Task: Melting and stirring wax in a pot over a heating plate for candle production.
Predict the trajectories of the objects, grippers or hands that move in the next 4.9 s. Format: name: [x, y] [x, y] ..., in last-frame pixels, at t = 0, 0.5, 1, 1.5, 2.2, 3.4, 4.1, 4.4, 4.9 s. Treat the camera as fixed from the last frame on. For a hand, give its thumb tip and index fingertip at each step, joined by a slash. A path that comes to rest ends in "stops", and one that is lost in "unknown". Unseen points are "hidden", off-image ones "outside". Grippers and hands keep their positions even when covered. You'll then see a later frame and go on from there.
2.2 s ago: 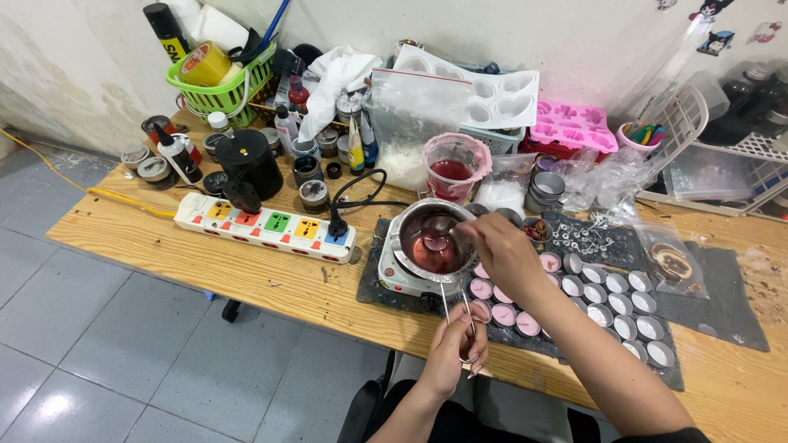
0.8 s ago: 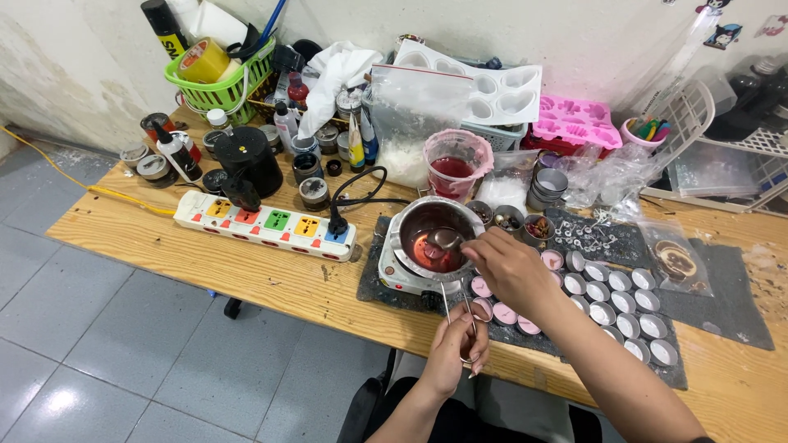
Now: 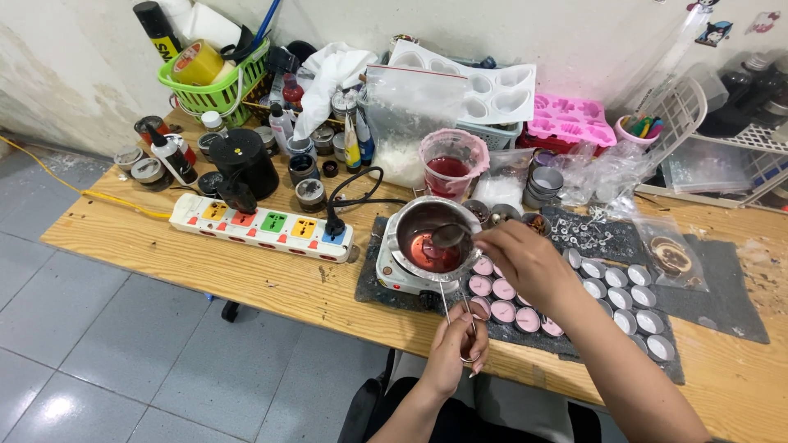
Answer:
metal spoon: [462, 237] [450, 252] [461, 245] [450, 251] [448, 246] [445, 243] [447, 242] [454, 242] [455, 230]
right hand: [483, 244]/[481, 234] [460, 264]/[462, 254] [479, 248]/[481, 239] [480, 288]/[465, 269] [475, 282]/[464, 266] [457, 264]/[460, 257] [459, 272]/[457, 257] [464, 243]/[471, 241] [478, 240]/[477, 237]

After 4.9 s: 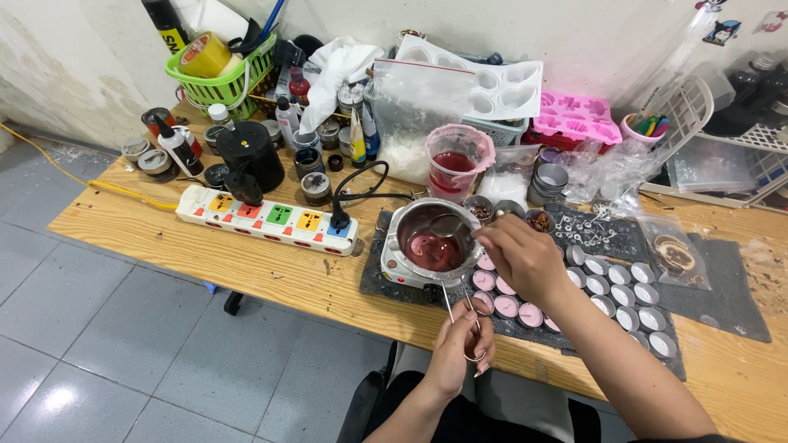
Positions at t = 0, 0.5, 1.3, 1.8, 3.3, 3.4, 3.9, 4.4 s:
metal spoon: [459, 225] [462, 246] [450, 239] [449, 238] [455, 258] [455, 259] stops
right hand: [482, 235]/[481, 232] [473, 237]/[479, 241] [472, 225]/[468, 227] [494, 208]/[475, 222] [494, 282]/[487, 277] [489, 288]/[486, 280] [483, 311]/[483, 297] [493, 314]/[488, 298]

